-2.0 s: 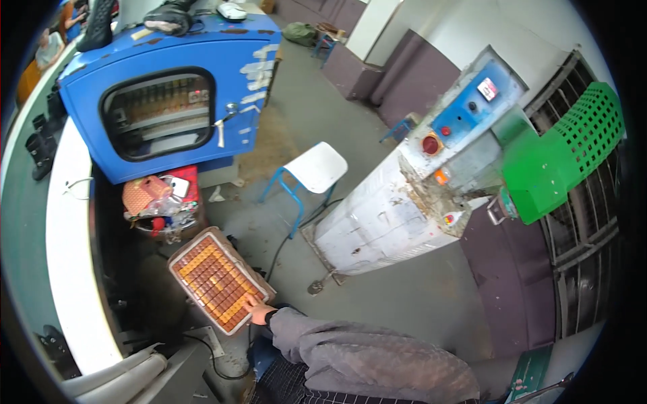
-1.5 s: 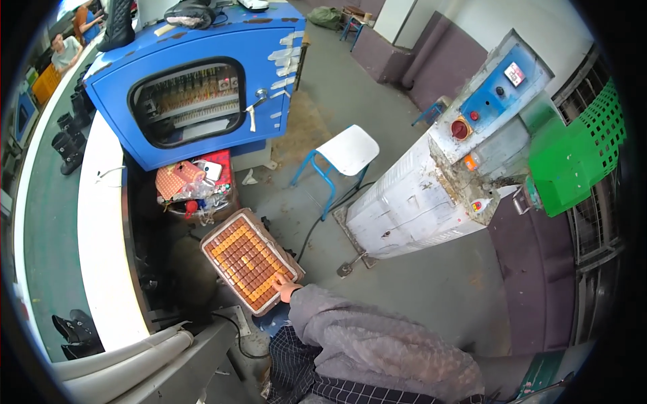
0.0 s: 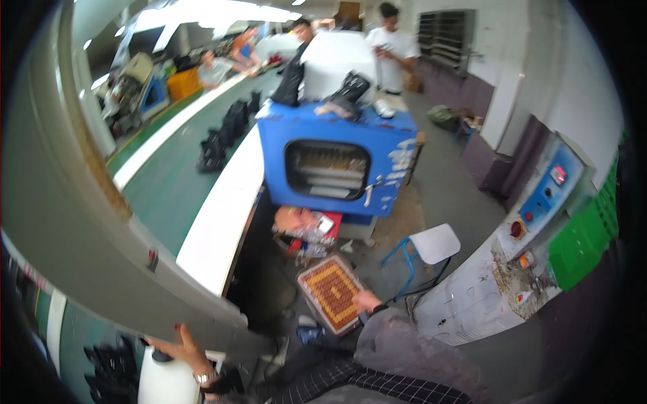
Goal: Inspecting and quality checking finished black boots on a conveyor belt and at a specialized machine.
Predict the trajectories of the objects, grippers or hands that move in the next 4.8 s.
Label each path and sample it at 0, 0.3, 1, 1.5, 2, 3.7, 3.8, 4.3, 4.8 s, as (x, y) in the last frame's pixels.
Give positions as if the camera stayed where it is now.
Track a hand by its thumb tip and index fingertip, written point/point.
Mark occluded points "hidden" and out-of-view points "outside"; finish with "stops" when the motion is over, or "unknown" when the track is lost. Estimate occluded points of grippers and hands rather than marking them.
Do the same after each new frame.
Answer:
left hand: (178, 323)/(148, 327) (183, 324)/(160, 322) (186, 378)/(172, 383) (267, 340)/(264, 348) (188, 225)/(169, 242) (162, 253)/(163, 272) (163, 252)/(163, 269) (169, 252)/(167, 267) (170, 258)/(168, 270)
right hand: (353, 301)/(352, 301) (329, 283)/(327, 284) (244, 217)/(242, 210) (236, 220)/(231, 211) (239, 218)/(233, 210) (236, 222)/(232, 214) stops

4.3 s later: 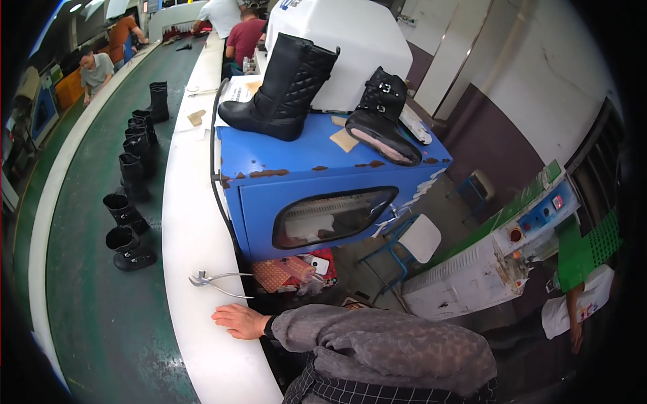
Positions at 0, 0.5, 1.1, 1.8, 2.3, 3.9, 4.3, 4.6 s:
black buckled boot: (382, 117) (382, 117) (382, 117) (382, 117) (382, 117) (187, 366) (191, 378) (185, 356)
left hand: (170, 395)/outside (181, 403)/outside outside (168, 377)/(165, 376) (176, 285)/(176, 287) (196, 369)/(184, 342) (214, 386)/(199, 369) (213, 370)/(198, 363)
right hand: (232, 331)/(220, 322) (231, 331)/(219, 323) (232, 331)/(220, 322) (227, 326)/(218, 323) (402, 168)/(427, 154) (245, 333)/(204, 324) (214, 318)/(187, 315) (204, 299)/(185, 302)

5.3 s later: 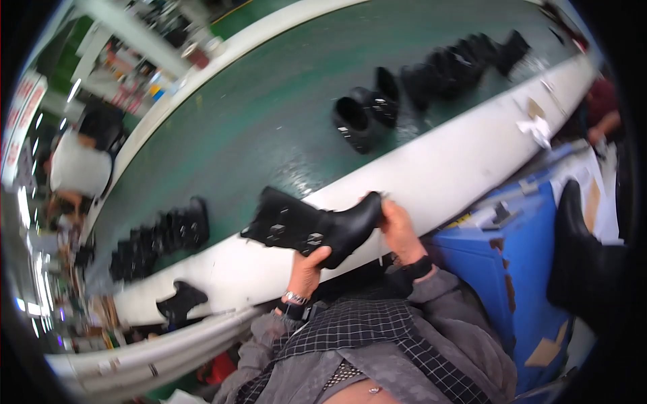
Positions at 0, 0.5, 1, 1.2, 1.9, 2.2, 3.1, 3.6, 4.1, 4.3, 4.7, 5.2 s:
black buckled boot: (315, 227) (411, 197) (439, 206) (436, 211) (418, 220) stops
black buckled boot: (181, 303) (181, 303) (181, 303) (181, 303) (198, 279) (226, 277) (256, 251) (253, 280) (248, 284) (247, 277) (293, 240) (346, 205)
black buckled boot: (353, 124) (353, 124) (353, 124) (353, 124) (353, 124) (353, 124) (353, 124) (353, 124) (336, 133) (346, 157) (347, 162) (390, 29)
left hand: (329, 248)/(323, 229) (414, 236)/(404, 203) (275, 228)/(254, 224) (183, 277)/(169, 291) (199, 283)/(197, 282) (240, 281)/(231, 278) (271, 264)/(254, 262) (273, 285)/(258, 278) (267, 286)/(262, 283) (265, 278)/(263, 276) (315, 252)/(307, 241) (361, 225)/(350, 211)
right hand: (389, 200)/(369, 196) (443, 185)/(425, 181) (415, 198)/(401, 200) (401, 205)/(389, 208) (402, 219)/(396, 218) (355, 235)/(354, 232) (246, 242)/(244, 241) (303, 208)/(311, 195) (334, 140)/(343, 138) (345, 160)/(353, 157) (342, 174)/(350, 163) outside/(398, 1)

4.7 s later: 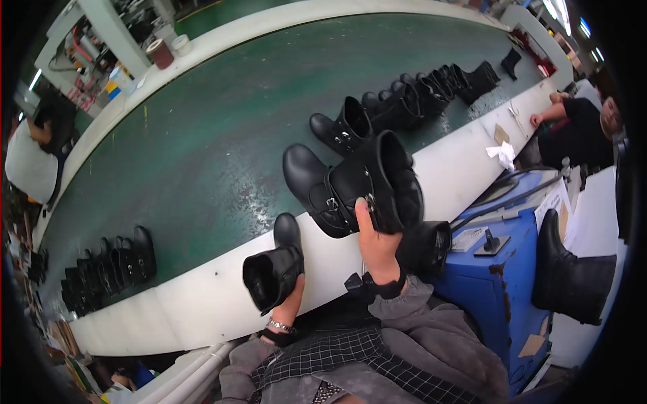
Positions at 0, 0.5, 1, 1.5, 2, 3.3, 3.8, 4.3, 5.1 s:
black buckled boot: (275, 267) (328, 227) (336, 234) (338, 233) (371, 226) (234, 325) (215, 313) (217, 309) (221, 297)
black buckled boot: (354, 189) (403, 57) (393, 107) (364, 107) (410, 42) (377, 210) stops
black buckled boot: (394, 111) (394, 111) (406, 109) (421, 106) (441, 102) (243, 289) (266, 252) (279, 263) (295, 260)
left hand: (303, 279)/(292, 267) (346, 247)/(334, 234) (349, 251)/(332, 231) (351, 243)/(336, 227) (361, 251)/(342, 222) (256, 321)/(240, 317) (231, 313)/(226, 305) (237, 322)/(233, 303) (242, 318)/(244, 290)
right hand: (356, 203)/(363, 192) (455, 34)/(442, 40) (411, 93)/(404, 101) (383, 96)/(390, 102) (408, 15)/(426, 19) (257, 309)/(252, 272) (270, 266)/(263, 262) (291, 277)/(274, 275) (310, 282)/(287, 276)

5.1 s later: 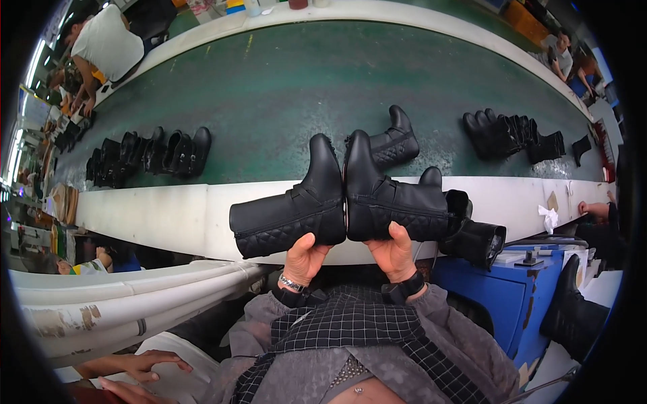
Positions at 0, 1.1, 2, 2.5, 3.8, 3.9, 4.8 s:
black buckled boot: (295, 207) (304, 211) (305, 210) (302, 211) (327, 239) (325, 232) (315, 235)
black buckled boot: (389, 199) (404, 206) (405, 202) (403, 202) (357, 233) stops
left hand: (310, 234)/(320, 211) (320, 245)/(324, 216) (321, 243)/(326, 215) (320, 244)/(323, 219) (317, 217)/(312, 220) (318, 216)/(311, 214) (314, 223)/(292, 204)
right hand: (394, 223)/(374, 211) (407, 236)/(387, 214) (407, 233)/(387, 213) (404, 234)/(386, 211) (354, 213)/(353, 218) (353, 216)/(359, 210) (352, 228)/(379, 190)

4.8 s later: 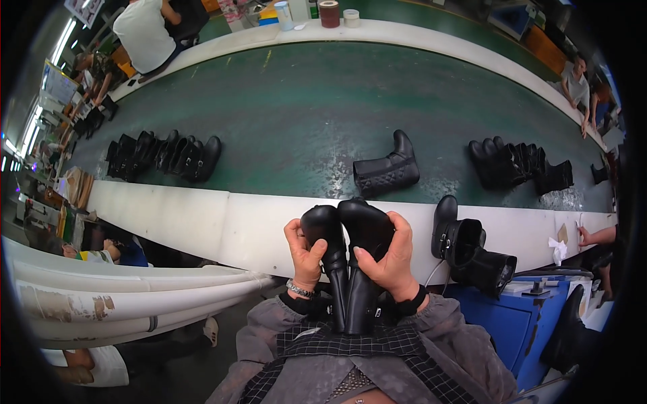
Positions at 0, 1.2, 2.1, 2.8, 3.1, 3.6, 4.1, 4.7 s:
black buckled boot: (326, 252) (328, 254) (335, 249) (301, 239) (304, 240) (329, 240) stops
black buckled boot: (365, 252) (361, 253) (368, 259) (405, 241) (402, 246) (410, 264) (410, 259) (454, 285)
left hand: (325, 240)/(306, 219) (323, 241)/(308, 217) (341, 230)/(331, 217) (277, 218)/(259, 219) (279, 222)/(260, 220) (422, 245)/(430, 210) (425, 233)/(422, 214) (478, 277)/(491, 242)
right hand: (363, 249)/(393, 214) (358, 240)/(372, 198) (366, 239)/(384, 203) (414, 235)/(437, 218) (413, 236)/(435, 218) (409, 247)/(431, 226) (411, 245)/(426, 224) (462, 303)/(450, 254)

